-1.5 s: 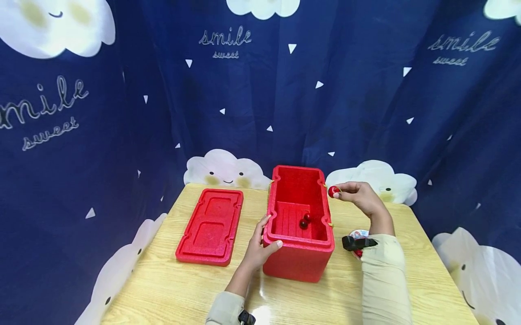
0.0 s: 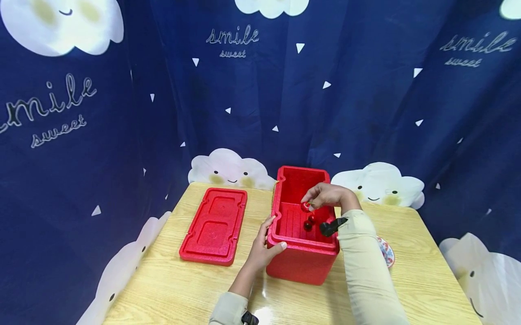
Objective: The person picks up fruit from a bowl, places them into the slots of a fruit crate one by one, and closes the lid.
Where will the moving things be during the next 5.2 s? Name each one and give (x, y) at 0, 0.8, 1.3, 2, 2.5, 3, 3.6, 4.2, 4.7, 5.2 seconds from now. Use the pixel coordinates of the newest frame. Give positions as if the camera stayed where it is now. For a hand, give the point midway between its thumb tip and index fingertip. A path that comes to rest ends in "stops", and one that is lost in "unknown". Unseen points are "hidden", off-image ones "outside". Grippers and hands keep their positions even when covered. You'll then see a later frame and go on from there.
red cherry: (307, 206) (288, 222) stops
right hand: (309, 207) (311, 205) (329, 204) (352, 213) (369, 224) (381, 236) (384, 241) stops

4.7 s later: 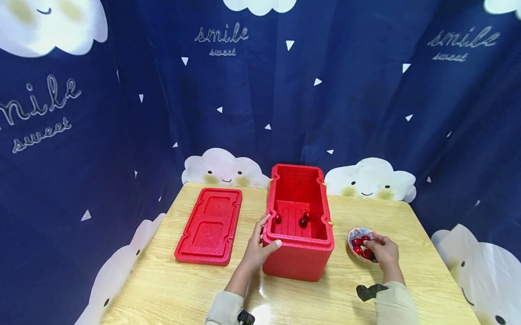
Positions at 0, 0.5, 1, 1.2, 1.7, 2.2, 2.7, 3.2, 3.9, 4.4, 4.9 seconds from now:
red cherry: (366, 239) (366, 239) (366, 239) (366, 239) (363, 235) (361, 234) (365, 233) (365, 230) (362, 218) (359, 207) (348, 196)
right hand: (370, 238) (374, 238) (377, 243) (375, 243) (370, 239) (366, 235) (367, 234) (368, 232) (365, 219) (361, 208) (351, 196)

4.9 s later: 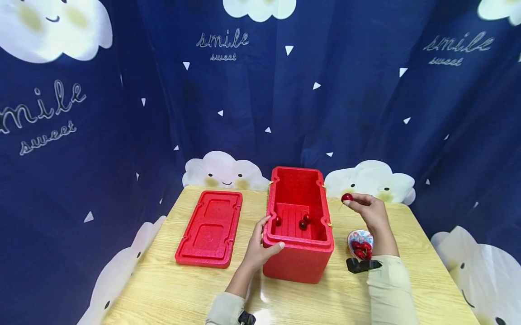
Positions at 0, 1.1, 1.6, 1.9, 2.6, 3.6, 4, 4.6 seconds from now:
red cherry: (347, 198) (320, 187) (314, 190) (313, 193) (303, 200) hidden hidden hidden
right hand: (350, 198) (323, 188) (318, 191) (316, 194) (306, 200) (304, 198) (317, 200) (335, 207)

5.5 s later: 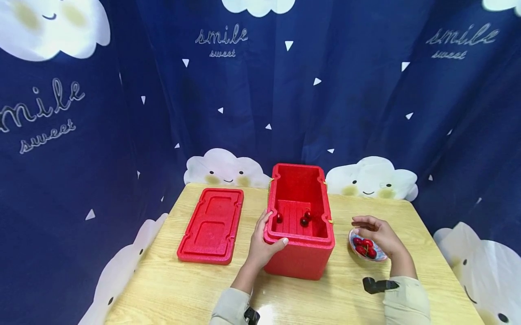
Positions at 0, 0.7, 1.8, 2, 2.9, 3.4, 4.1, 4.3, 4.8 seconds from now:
red cherry: (358, 242) (358, 242) (358, 242) (358, 242) (358, 242) (355, 237) (359, 236) (361, 235) (366, 232)
right hand: (356, 224) (369, 233) (375, 242) (374, 242) (365, 240) (360, 239) (364, 238) (365, 238) (370, 234)

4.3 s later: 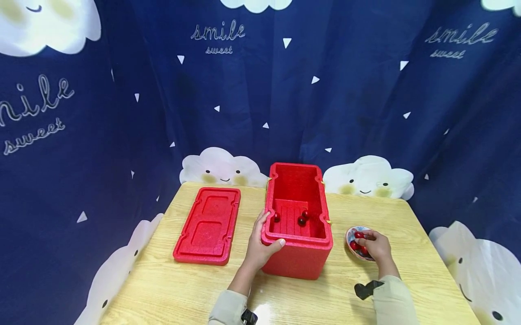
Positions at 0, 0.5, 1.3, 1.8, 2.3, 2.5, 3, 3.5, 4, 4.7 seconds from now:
red cherry: (359, 235) (364, 232) (363, 214) (356, 200) (347, 190) (344, 188) (333, 186) (322, 188) (315, 195) (302, 202)
right hand: (362, 237) (368, 234) (366, 214) (358, 200) (348, 189) (345, 187) (332, 185) (319, 187) (312, 192) (302, 201)

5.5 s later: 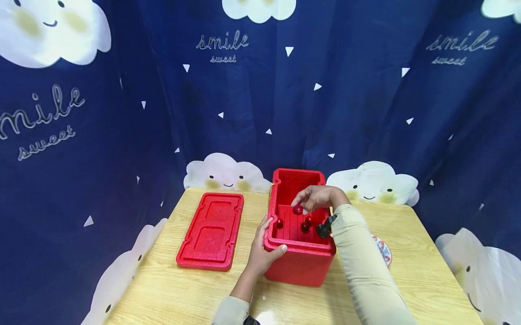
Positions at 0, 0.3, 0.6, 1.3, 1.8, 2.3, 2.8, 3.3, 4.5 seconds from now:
red cherry: (298, 209) (310, 237) stops
right hand: (301, 211) (302, 209) (306, 208) (333, 210) (354, 221) (371, 235) (374, 240) (372, 244) (366, 244)

